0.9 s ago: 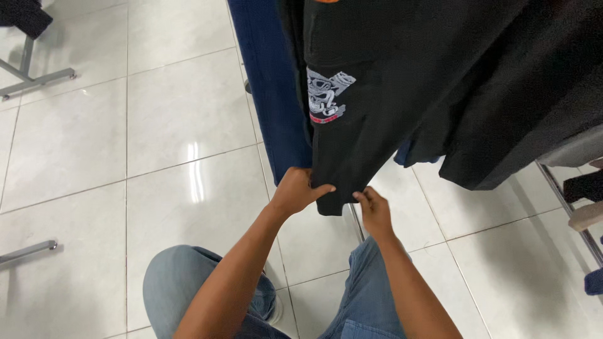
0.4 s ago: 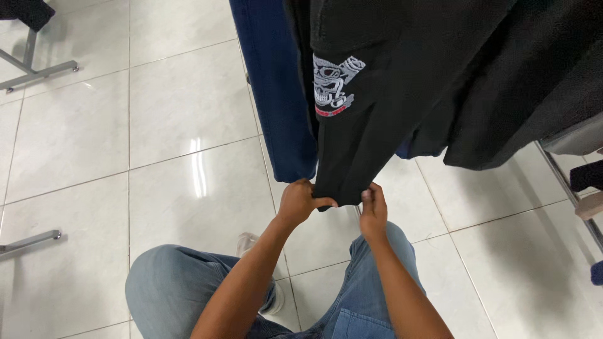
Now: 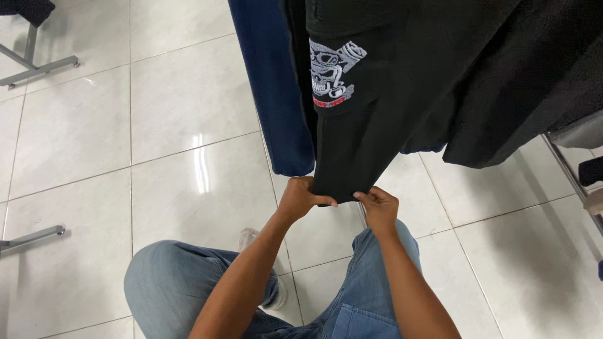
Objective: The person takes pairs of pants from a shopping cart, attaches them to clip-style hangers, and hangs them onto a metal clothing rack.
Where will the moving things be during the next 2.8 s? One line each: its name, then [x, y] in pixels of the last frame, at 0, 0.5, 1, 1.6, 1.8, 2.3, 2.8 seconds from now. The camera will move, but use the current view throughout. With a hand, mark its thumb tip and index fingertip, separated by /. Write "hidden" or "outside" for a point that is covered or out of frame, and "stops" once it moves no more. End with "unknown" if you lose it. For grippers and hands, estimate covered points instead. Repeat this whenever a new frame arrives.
black pants with skull patch: [379, 61] [399, 60] [404, 62] [402, 65] [400, 52] stops
left hand: [336, 205]/[314, 200] [337, 197]/[317, 197] [351, 198]/[339, 203] [335, 169]/[331, 181] [342, 169]/[341, 164] [327, 134]/[330, 138] [334, 124]/[323, 130]
right hand: [357, 195]/[361, 192] [367, 190]/[363, 190] [368, 190]/[371, 191] [369, 192]/[375, 197] [367, 192]/[372, 194] [390, 149]/[394, 142] [405, 135]/[414, 142]

